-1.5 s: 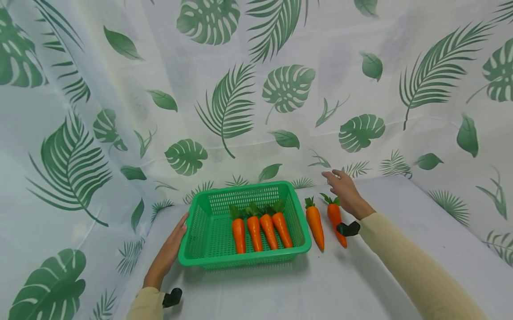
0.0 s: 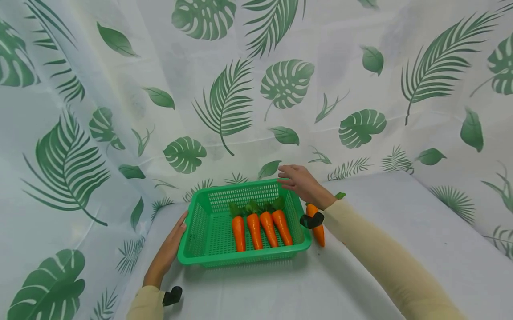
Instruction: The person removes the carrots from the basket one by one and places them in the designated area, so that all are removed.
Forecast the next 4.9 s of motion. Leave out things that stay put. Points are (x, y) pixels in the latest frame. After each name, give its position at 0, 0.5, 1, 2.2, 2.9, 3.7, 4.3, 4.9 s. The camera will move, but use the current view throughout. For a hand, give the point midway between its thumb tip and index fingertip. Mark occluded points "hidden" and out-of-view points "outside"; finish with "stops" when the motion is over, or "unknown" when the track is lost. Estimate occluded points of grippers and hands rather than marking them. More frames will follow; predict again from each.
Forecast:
orange carrot with green leaves: (239, 231) (239, 231) (239, 231) (237, 233) (231, 237) (223, 241) (218, 243) (217, 242)
right hand: (289, 168) (275, 174) (260, 183) (242, 205) (235, 216) (227, 222) (219, 227) (216, 234)

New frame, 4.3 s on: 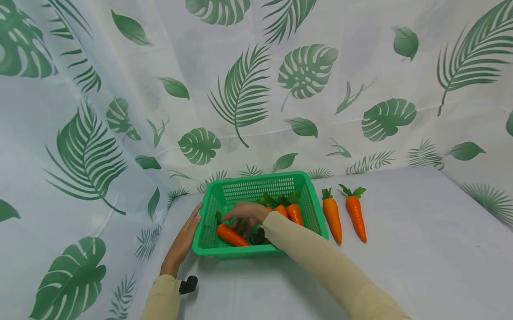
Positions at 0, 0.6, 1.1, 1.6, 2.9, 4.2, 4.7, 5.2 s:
orange carrot with green leaves: (232, 236) (231, 235) (230, 235) (230, 231) (231, 211) (259, 197) (276, 193) (294, 190)
right hand: (233, 221) (230, 227) (231, 228) (231, 222) (234, 197) (262, 184) (279, 179) (297, 175)

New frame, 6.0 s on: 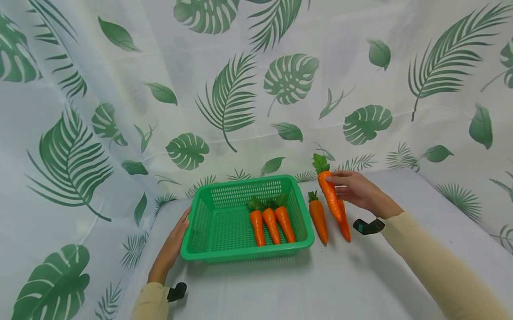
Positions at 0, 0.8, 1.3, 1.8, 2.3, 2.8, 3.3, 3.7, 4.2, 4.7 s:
orange carrot with green leaves: (330, 194) (359, 204) (361, 212) (354, 215) (353, 216) (354, 219) (349, 220) stops
right hand: (334, 177) (365, 186) (369, 197) (364, 201) (363, 202) (362, 203) (363, 205) (363, 206) (364, 205) (372, 202)

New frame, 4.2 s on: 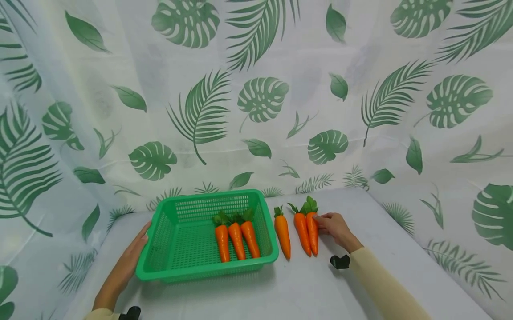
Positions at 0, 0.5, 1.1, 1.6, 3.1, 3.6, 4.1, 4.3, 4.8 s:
right hand: (325, 218) (332, 216) (321, 220) (326, 217) (301, 185) (283, 182) (271, 184) (266, 186) (254, 191)

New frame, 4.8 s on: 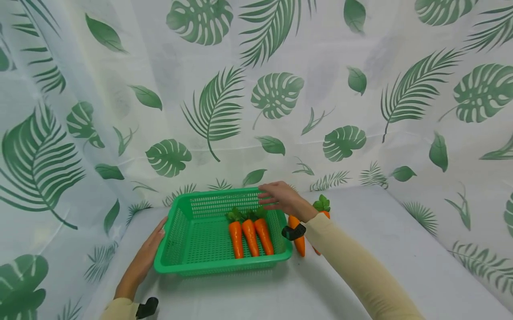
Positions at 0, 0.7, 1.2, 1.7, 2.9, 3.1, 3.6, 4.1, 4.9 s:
orange carrot with green leaves: (236, 238) (236, 238) (236, 238) (234, 239) (228, 242) (227, 242) (227, 242) (225, 239) (225, 223)
right hand: (268, 189) (247, 198) (239, 212) (236, 218) (232, 228) (233, 229) (232, 230) (230, 228) (228, 206)

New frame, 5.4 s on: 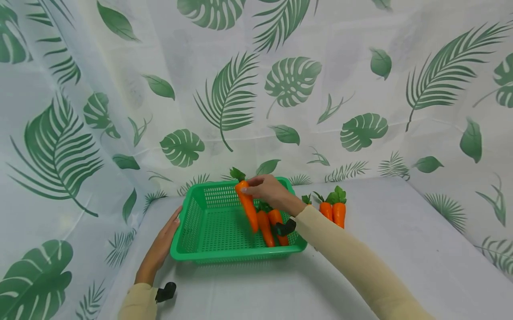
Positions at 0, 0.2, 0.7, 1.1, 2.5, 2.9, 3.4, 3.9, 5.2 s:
orange carrot with green leaves: (248, 204) (255, 200) (273, 194) (285, 196) (350, 209) (354, 214) (359, 220) (356, 224) (350, 223)
right hand: (253, 187) (260, 182) (279, 177) (292, 178) (359, 188) (365, 196) (372, 203) (368, 207) (359, 207)

